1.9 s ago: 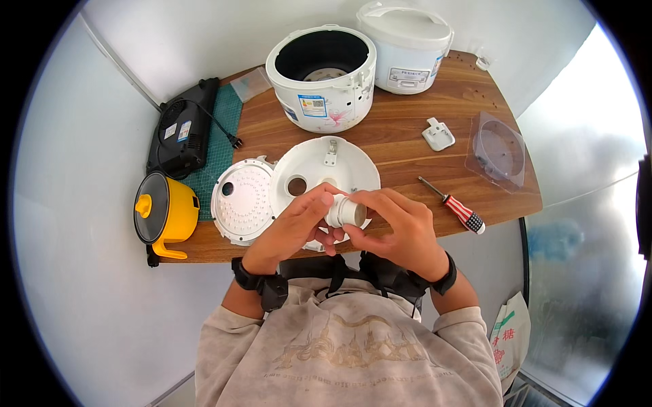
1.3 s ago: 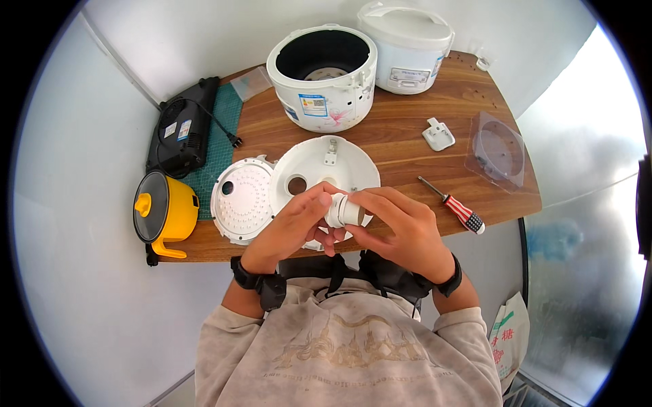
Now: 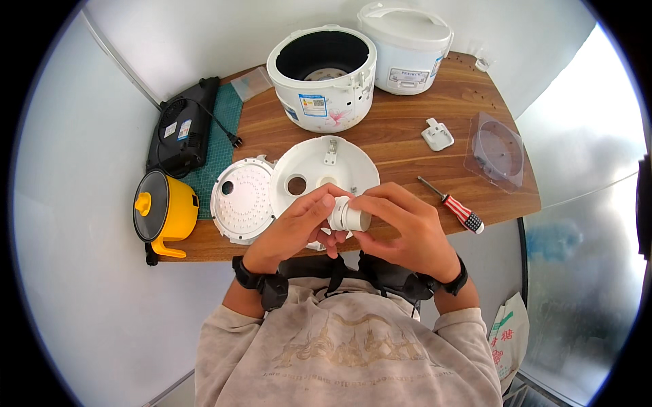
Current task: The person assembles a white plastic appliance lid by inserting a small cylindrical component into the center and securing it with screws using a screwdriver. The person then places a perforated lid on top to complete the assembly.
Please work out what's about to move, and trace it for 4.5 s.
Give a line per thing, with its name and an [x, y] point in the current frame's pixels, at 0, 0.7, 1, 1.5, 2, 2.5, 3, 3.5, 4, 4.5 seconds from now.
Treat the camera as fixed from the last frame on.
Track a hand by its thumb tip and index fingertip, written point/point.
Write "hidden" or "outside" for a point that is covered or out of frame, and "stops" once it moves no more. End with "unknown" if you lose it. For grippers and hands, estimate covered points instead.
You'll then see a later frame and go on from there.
left hand: [328, 191]/[352, 202] [322, 185]/[349, 204] [322, 181]/[349, 200] [320, 180]/[346, 195] [321, 182]/[347, 200] [328, 190]/[352, 198] stops
right hand: [361, 231]/[353, 203] [359, 226]/[349, 197] [361, 225]/[346, 200] [364, 221]/[349, 205] [363, 227]/[348, 216] stops

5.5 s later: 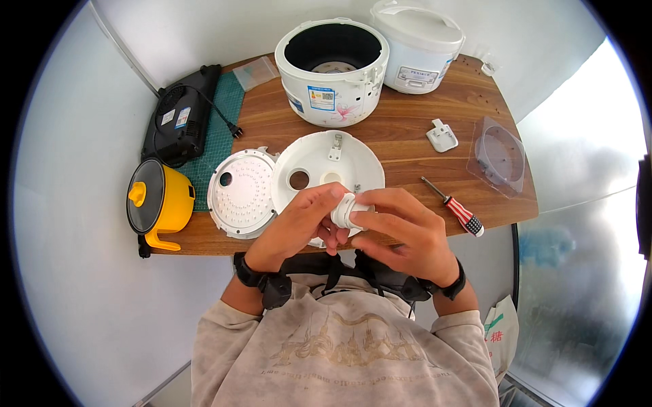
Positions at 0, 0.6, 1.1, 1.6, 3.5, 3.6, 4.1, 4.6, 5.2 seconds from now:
white cylindrical steam valve: [346, 211] [352, 210] [352, 209] [353, 210] [351, 210] [348, 205] [341, 129] [336, 86] [344, 98]
left hand: [333, 183]/[354, 204] [336, 183]/[356, 202] [337, 181]/[356, 204] [336, 185]/[356, 200] [341, 204]/[356, 185] [339, 202]/[354, 181] [325, 125]/[344, 108] [327, 110]/[326, 59] [333, 128]/[337, 71]
right hand: [363, 238]/[358, 216] [364, 227]/[362, 199] [369, 225]/[358, 205] [363, 231]/[367, 196] [371, 227]/[358, 205] [369, 223]/[358, 201] [357, 154]/[349, 118] [351, 108]/[345, 67] [358, 119]/[357, 76]

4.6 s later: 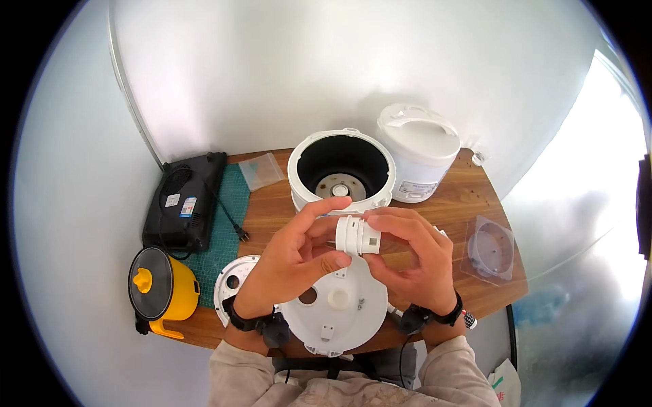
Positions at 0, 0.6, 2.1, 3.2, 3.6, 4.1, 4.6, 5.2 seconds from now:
white cylindrical steam valve: [358, 236] [363, 245] [367, 256] [335, 283] [306, 315] [352, 329] [425, 295] [401, 275]
left hand: [351, 262]/[346, 200] [352, 271]/[359, 219] [350, 276]/[367, 234] [337, 307]/[333, 265] [315, 332]/[311, 300] [355, 347]/[358, 304] [333, 313]/[342, 290] [334, 309]/[340, 283]
right hand: [369, 254]/[369, 222] [374, 263]/[378, 227] [368, 272]/[382, 242] [369, 297]/[376, 267] [372, 319]/[375, 295] [349, 339]/[358, 312] [417, 301]/[433, 286] [400, 282]/[409, 261]

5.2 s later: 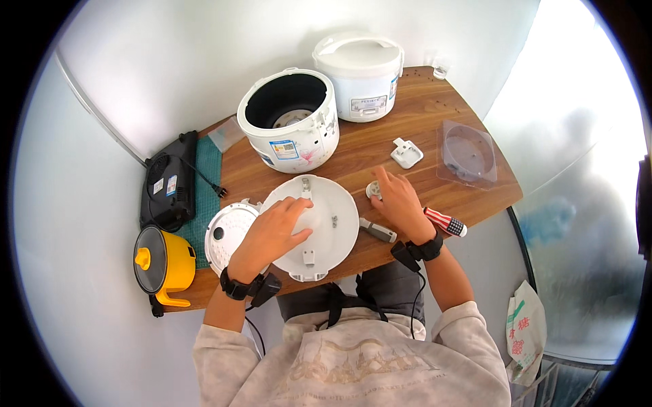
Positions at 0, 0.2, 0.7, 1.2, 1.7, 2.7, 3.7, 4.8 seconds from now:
white sealing ring: [315, 220] [315, 220] [328, 207] [388, 171] [381, 174] stops
stars-and-stripes screwdriver: [436, 217] [436, 217] [436, 217] [436, 217] [436, 217] [432, 209] [418, 214] [314, 265]
left hand: [309, 233]/[309, 207] [312, 235]/[310, 203] [333, 225]/[323, 185] [305, 221]/[306, 210] [327, 213]/[331, 203] [331, 218]/[330, 216] [292, 248]/[293, 238] [291, 266]/[289, 259]
right hand: [375, 198]/[378, 174] [371, 197]/[375, 171] [339, 203]/[342, 197] [393, 164]/[397, 163] [429, 194]/[434, 190] [436, 216]/[441, 207] [428, 241]/[428, 228] [361, 283]/[355, 265]

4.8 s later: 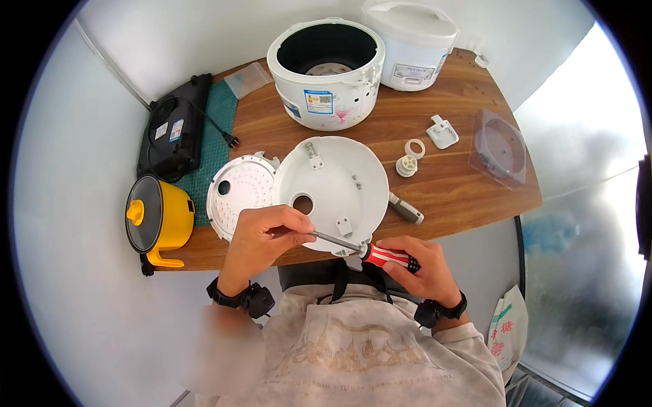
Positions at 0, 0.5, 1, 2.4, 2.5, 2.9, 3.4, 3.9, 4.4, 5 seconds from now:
stars-and-stripes screwdriver: [375, 254] [375, 254] [365, 233] [418, 185] [419, 186] [412, 186] [357, 141] [336, 144] [327, 149] [301, 149]
small metal screw: [313, 233] [311, 240] [298, 237] [339, 196] [342, 198] [343, 197] [314, 167] [303, 173] [299, 175] [288, 179]
left hand: [310, 237]/[308, 228] [307, 244]/[303, 236] [297, 246]/[289, 241] [292, 155]/[288, 147] [301, 146]/[296, 137] [319, 160]/[327, 141] [312, 172]/[332, 147] [321, 166]/[333, 145] [325, 163]/[333, 144] [324, 169]/[332, 145]
right hand: [385, 265]/[381, 245] [386, 265]/[380, 244] [400, 245]/[405, 197] [453, 181]/[483, 145] [452, 183]/[479, 149] [437, 184]/[461, 146] [369, 136]/[378, 98] [342, 139]/[348, 105] [333, 145]/[334, 111] [319, 144]/[290, 114]

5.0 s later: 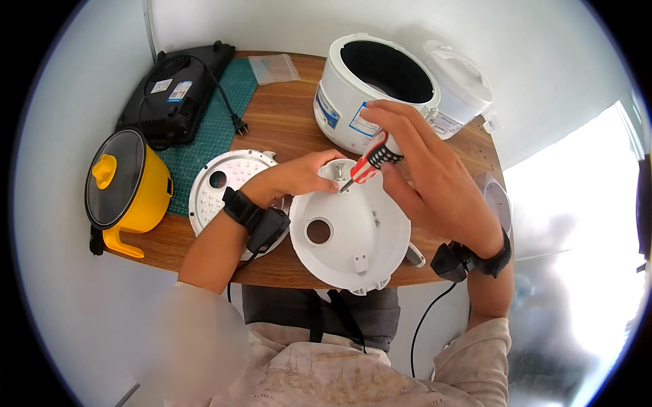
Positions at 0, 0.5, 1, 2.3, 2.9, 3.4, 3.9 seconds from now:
right hand: [386, 165]/[377, 121] [391, 149]/[389, 114] [377, 149]/[395, 125] [374, 160]/[388, 127] [377, 152]/[394, 121] [375, 156]/[387, 126] [375, 157]/[391, 131]

